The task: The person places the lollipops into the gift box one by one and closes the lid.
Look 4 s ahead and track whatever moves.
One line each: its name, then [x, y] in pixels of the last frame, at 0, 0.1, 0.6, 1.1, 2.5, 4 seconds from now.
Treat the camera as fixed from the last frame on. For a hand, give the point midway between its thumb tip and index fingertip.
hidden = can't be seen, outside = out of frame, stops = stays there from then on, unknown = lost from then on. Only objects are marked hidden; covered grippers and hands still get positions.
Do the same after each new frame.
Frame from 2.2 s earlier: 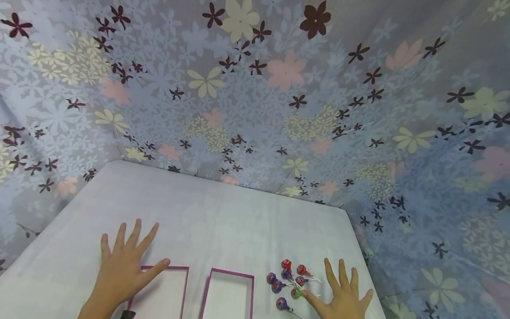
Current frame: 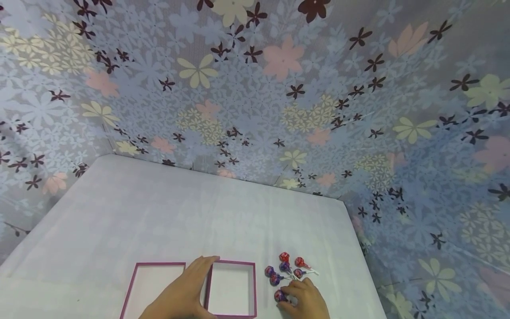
purple lollipop: [280, 296] [281, 296] [280, 296] [280, 295] [279, 287] [258, 278]
right hand: [285, 297] [286, 297] [286, 296] [286, 297] [283, 288] [262, 279]

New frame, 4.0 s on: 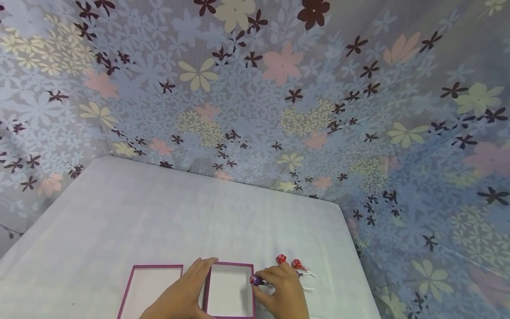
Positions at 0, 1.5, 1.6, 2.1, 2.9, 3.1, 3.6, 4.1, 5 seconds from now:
purple lollipop: [257, 280] [216, 295] [216, 296] [214, 298] [213, 301] [213, 302] [214, 304] stops
right hand: [260, 281] [221, 295] [221, 296] [218, 299] [218, 302] [218, 302] [221, 303] [225, 296] [247, 282]

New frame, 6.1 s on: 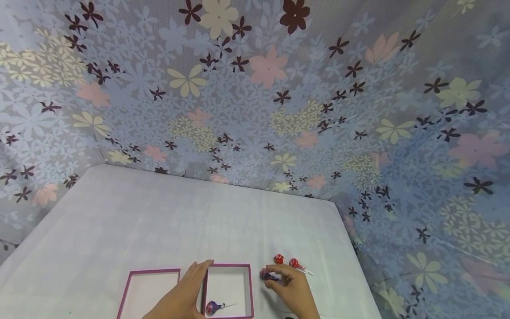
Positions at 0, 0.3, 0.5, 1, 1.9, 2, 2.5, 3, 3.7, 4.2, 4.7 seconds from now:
purple lollipop: [269, 282] [269, 282] [269, 282] [269, 282] [270, 282] [270, 282] [270, 282] [269, 280] [265, 276] [261, 273] [259, 274]
right hand: [271, 274] [276, 275] [276, 275] [275, 277] [275, 281] [274, 282] [274, 284] [274, 281] [269, 275] [266, 273] [262, 274]

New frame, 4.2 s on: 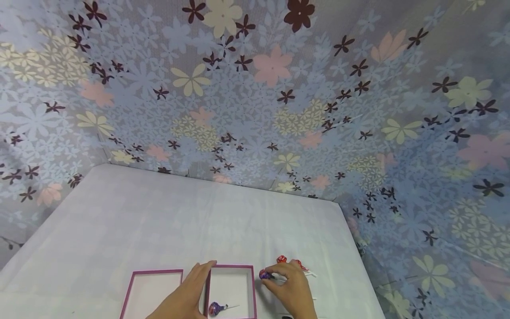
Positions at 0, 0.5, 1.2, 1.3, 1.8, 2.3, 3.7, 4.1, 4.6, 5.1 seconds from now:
purple lollipop: [265, 275] [262, 275] [250, 277] [246, 277] [229, 283] [220, 288] [218, 294] stops
right hand: [269, 275] [265, 275] [254, 276] [249, 277] [234, 284] [226, 289] [223, 293] [224, 293] [225, 290] [242, 275]

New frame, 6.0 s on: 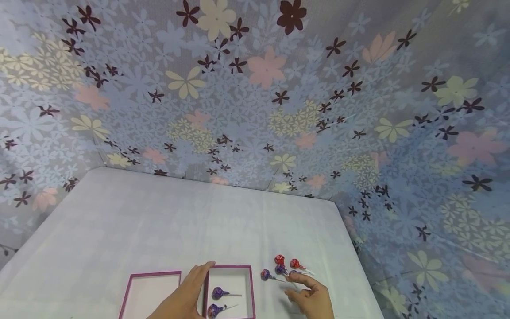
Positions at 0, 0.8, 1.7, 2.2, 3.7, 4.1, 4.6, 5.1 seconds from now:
green lollipop: [293, 296] [293, 296] [294, 296] [294, 295] [289, 288] [273, 282] [264, 278] [257, 274]
right hand: [293, 281] [299, 286] [301, 294] [299, 294] [293, 287] [278, 280] [268, 275] [260, 273]

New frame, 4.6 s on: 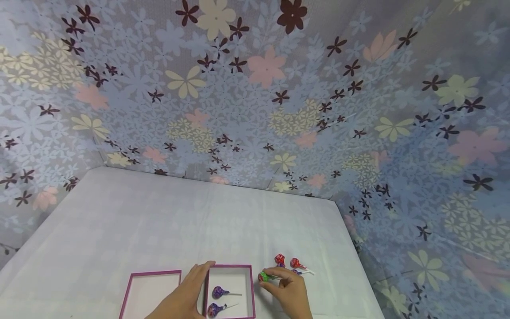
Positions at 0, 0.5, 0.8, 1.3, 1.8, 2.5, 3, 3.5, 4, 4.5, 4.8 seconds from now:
green lollipop: [264, 277] [257, 274] [250, 274] [228, 279] [218, 283] stops
right hand: [268, 275] [261, 272] [255, 272] [233, 277] [222, 282] [220, 280] [220, 283] [219, 282] [221, 279] stops

